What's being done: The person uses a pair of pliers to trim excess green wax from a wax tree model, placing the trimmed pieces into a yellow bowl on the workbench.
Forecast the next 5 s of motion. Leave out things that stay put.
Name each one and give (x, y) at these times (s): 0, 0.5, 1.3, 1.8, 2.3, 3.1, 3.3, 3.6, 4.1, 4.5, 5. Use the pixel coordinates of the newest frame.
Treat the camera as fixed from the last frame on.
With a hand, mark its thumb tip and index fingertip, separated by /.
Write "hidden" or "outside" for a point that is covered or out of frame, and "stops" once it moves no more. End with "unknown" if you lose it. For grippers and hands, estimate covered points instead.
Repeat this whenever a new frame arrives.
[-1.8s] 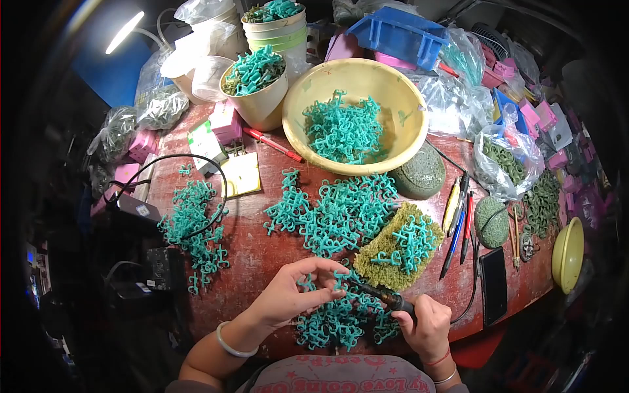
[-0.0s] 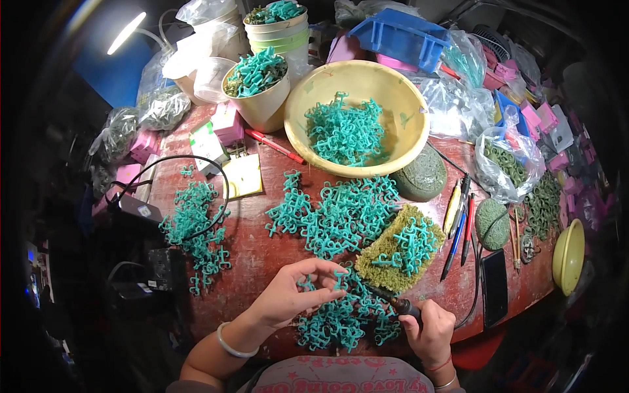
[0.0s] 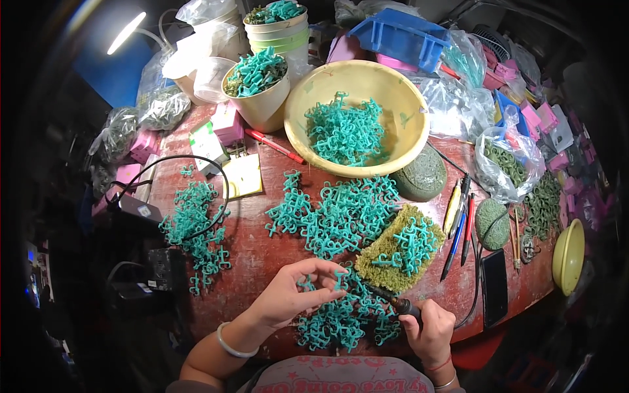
black soldering iron: (401, 306) (418, 301) (401, 307) (403, 308) (416, 306) (389, 309) (389, 309) (389, 309) (388, 308) (389, 308) (418, 304)
right hand: (395, 316)/(414, 312) (415, 312)/(434, 312) (394, 318)/(413, 312) (396, 320)/(415, 314) (409, 316)/(427, 313) (382, 320)/(404, 314) (381, 320)/(403, 313) (382, 320)/(403, 312) (382, 320)/(404, 314) (382, 320)/(404, 312) (413, 317)/(435, 315)

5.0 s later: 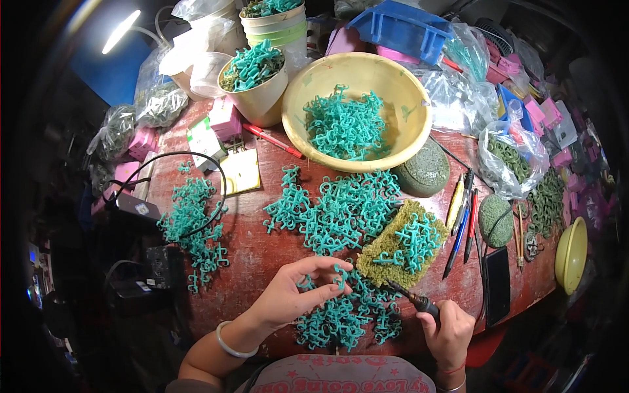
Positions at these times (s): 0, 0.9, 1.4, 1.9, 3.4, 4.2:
black soldering iron: (420, 303) (390, 308) (390, 308) (416, 306) (396, 311) (421, 300)
right hand: (414, 315)/(437, 313) (383, 319)/(407, 314) (383, 319)/(407, 314) (406, 315)/(427, 311) (389, 321)/(411, 313) (417, 310)/(434, 307)

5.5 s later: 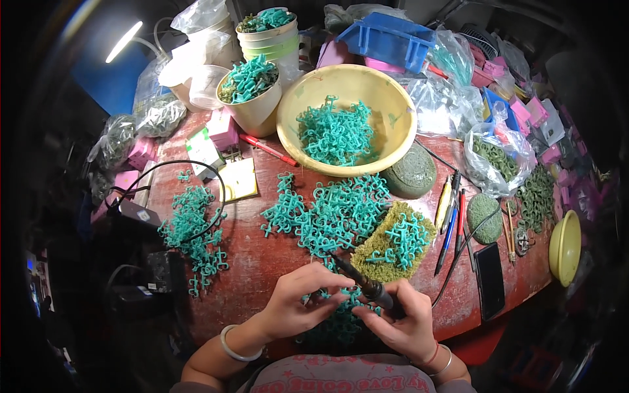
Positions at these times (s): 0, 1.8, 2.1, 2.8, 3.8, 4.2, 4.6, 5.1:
black soldering iron: (374, 290) (388, 300) (397, 300) (416, 299) (389, 303) (388, 303) (411, 303) (404, 299)
green wax tree piece: (349, 297) (340, 282) (340, 282) (340, 284) (340, 284) (341, 284) (341, 282) (337, 277)
left hand: (341, 299)/(351, 283) (340, 298)/(346, 275) (340, 299)/(345, 275) (340, 299)/(345, 276) (335, 298)/(346, 274) (335, 299)/(346, 275) (341, 297)/(345, 270) (340, 294)/(341, 262)
right hand: (361, 311)/(378, 300) (381, 312)/(402, 304) unknown

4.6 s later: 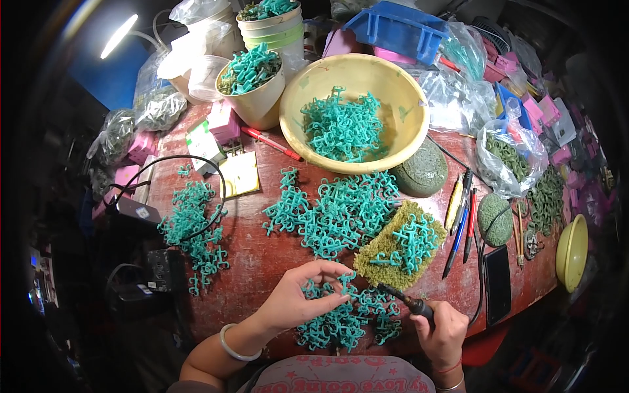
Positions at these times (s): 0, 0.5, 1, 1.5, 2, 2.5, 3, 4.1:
black soldering iron: (417, 307) (410, 302) (404, 310) (418, 307) (422, 301) (415, 301) stops
green wax tree piece: (346, 284) (341, 278) (341, 279) (341, 278) (337, 278) (334, 275) (334, 273) hidden
left hand: (345, 300)/(350, 271) (344, 297)/(346, 262) (344, 297)/(348, 261) (344, 298)/(347, 264) (345, 300)/(345, 265) (341, 294)/(342, 266) (329, 275)/(334, 261) (326, 276)/(322, 268)
right hand: (408, 318)/(427, 311) (403, 313)/(424, 308) (395, 320)/(416, 315) (411, 317)/(430, 313) (416, 312)/(436, 311) (409, 312)/(427, 308) stops

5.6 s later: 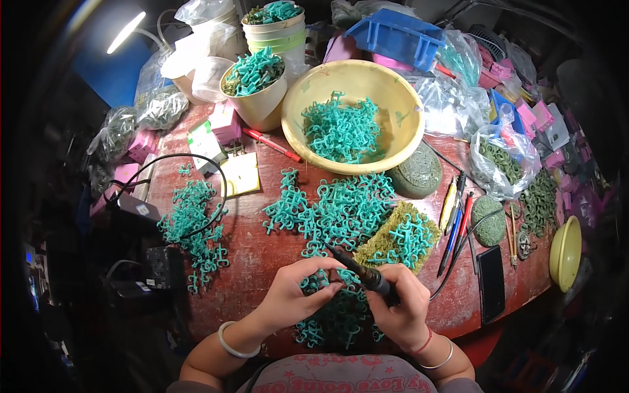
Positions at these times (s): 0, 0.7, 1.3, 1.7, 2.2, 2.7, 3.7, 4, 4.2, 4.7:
black soldering iron: (372, 279) (380, 276) (352, 300) (361, 284) (370, 275) (367, 281) (414, 298) (392, 295) stops
left hand: (338, 288)/(343, 269) (331, 285)/(335, 273) (332, 289)/(331, 276) (331, 290)/(332, 275) (336, 293)/(335, 282) (338, 309)/(337, 299) (341, 294)/(344, 270) stops
right hand: (368, 286)/(378, 279) (374, 285)/(381, 276) (369, 295)/(372, 289) (372, 289)/(380, 280) (372, 286)/(382, 277) (368, 296)/(378, 285) (410, 307)/(428, 302) (387, 306)/(406, 299) (388, 306)/(406, 299) (386, 309)/(407, 304)

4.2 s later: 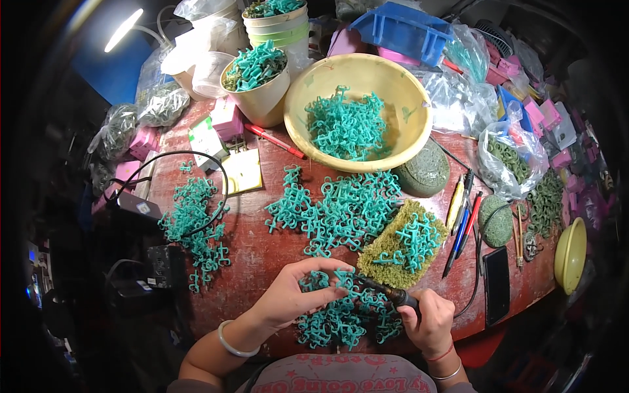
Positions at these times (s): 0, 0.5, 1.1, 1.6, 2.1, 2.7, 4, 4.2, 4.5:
black soldering iron: (398, 296) (394, 298) (391, 298) (423, 304) (419, 300) (401, 304) (397, 305) (396, 304) (412, 306)
right hand: (392, 308)/(411, 300) (389, 311)/(412, 305) (386, 311)/(409, 305) (417, 315)/(439, 310) (415, 311)/(436, 306) (396, 315)/(418, 308) (390, 317)/(418, 313) (391, 317)/(417, 312) (405, 319)/(425, 311)

